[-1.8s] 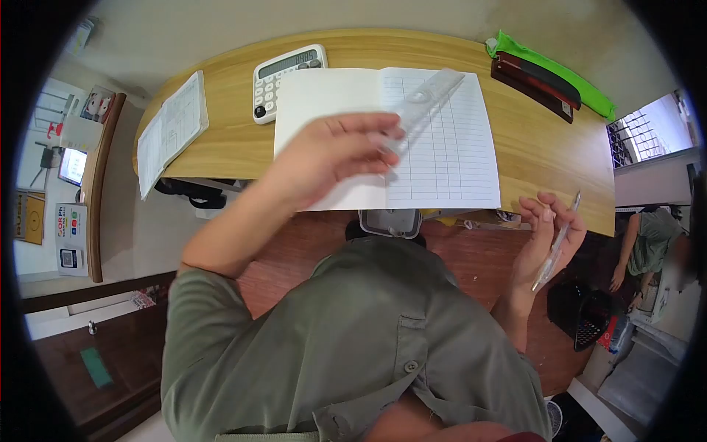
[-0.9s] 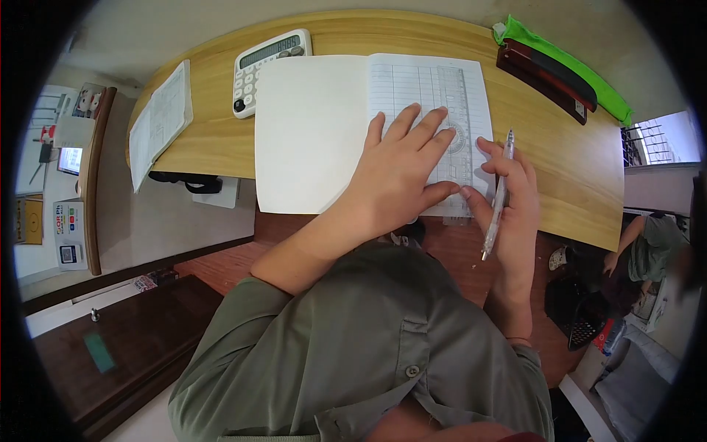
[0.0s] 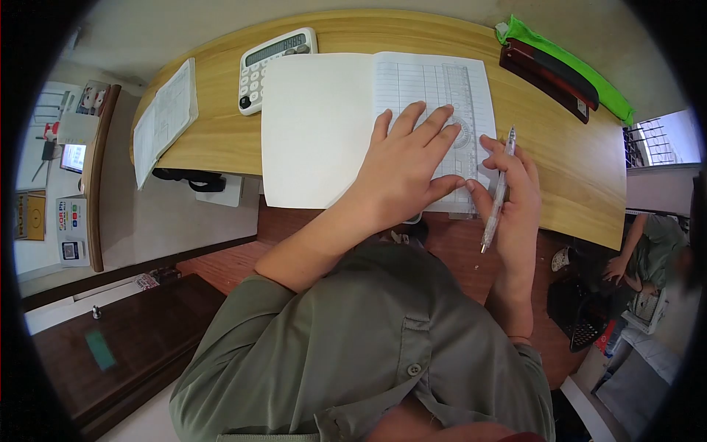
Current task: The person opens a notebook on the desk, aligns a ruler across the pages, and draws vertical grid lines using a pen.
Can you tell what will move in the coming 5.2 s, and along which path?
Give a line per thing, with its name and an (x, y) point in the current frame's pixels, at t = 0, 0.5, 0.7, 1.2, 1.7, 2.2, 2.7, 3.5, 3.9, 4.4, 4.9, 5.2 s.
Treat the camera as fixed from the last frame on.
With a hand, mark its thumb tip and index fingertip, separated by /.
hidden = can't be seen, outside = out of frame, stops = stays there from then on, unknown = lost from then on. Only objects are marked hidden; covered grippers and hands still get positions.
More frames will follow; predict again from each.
clear pen: (499, 191) (499, 193) (499, 193) (505, 195) (505, 194) (537, 190) (537, 75) (534, 82) stops
left hand: (453, 178)/(456, 124) (454, 177)/(455, 124) (453, 176)/(455, 124) (452, 168)/(456, 125) (452, 167)/(455, 125) (456, 175)/(455, 123) (456, 175)/(453, 123) (455, 175)/(455, 123) (456, 186)/(457, 124) (456, 190)/(455, 124) stops

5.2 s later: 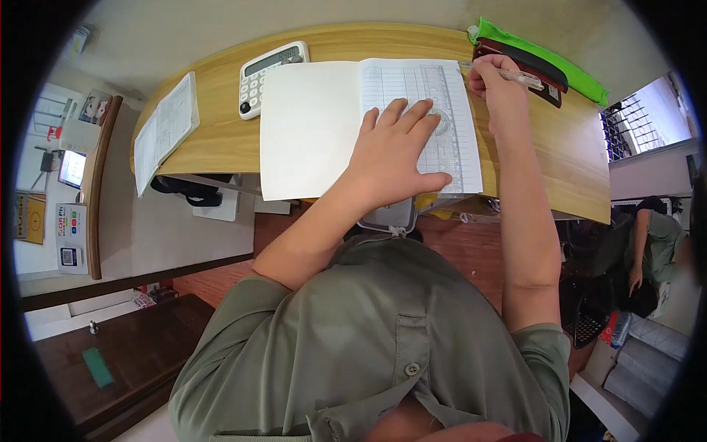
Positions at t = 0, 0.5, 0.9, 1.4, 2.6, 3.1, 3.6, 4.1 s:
clear plastic ruler: (442, 123) (441, 122) (441, 122) (451, 141) (481, 130) (493, 129) (522, 134) (448, 118)
clear pen: (503, 73) (501, 73) (499, 72) (505, 74) (510, 172) (526, 180) (548, 186) (496, 157)
left hand: (439, 176)/(433, 113) (439, 176)/(433, 113) (438, 174)/(432, 112) (437, 186)/(446, 132) (380, 197)/(401, 149) (367, 203)/(388, 161) (343, 204)/(366, 155) (434, 107)/(431, 55)
right hand: (474, 57)/(474, 57) (474, 58)/(473, 58) (470, 59)/(471, 58) (474, 57)/(475, 57) (495, 161)/(501, 138) (513, 168)/(522, 149) (518, 173)/(529, 152) (472, 150)/(483, 126)

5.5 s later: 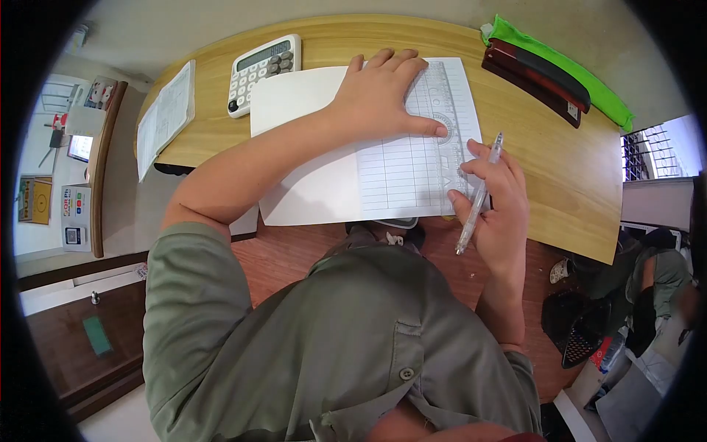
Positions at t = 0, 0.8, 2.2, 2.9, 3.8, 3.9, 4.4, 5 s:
clear pen: (479, 196) (487, 212) (492, 72) (488, 74) (515, 162) (519, 187) (518, 236) (549, 246)
right hand: (454, 191)/(468, 164) (462, 204)/(475, 179) (463, 57)/(465, 61) (462, 61)/(464, 64) (482, 146)/(484, 145) (486, 168)/(487, 166) (489, 212)/(491, 213) (529, 214)/(529, 207)

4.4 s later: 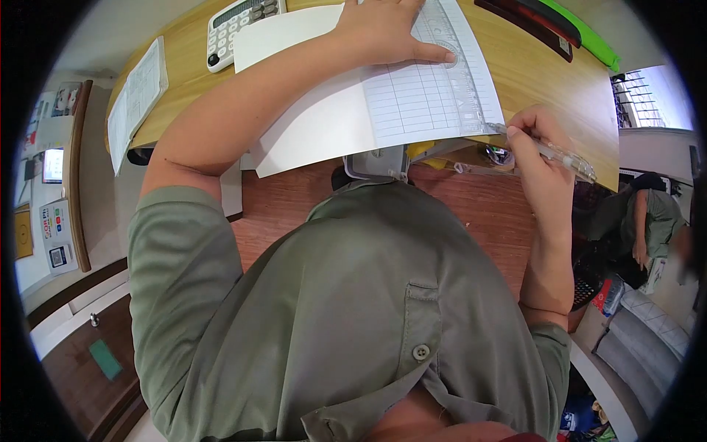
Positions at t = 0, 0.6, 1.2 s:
clear plastic ruler: (456, 57) (441, 49) outside
clear pen: (544, 149) (572, 160) (445, 146)
left hand: (443, 58)/outside (423, 29)/outside outside
right hand: (512, 126)/(512, 129) (549, 129)/(546, 122) (421, 145)/(420, 115)

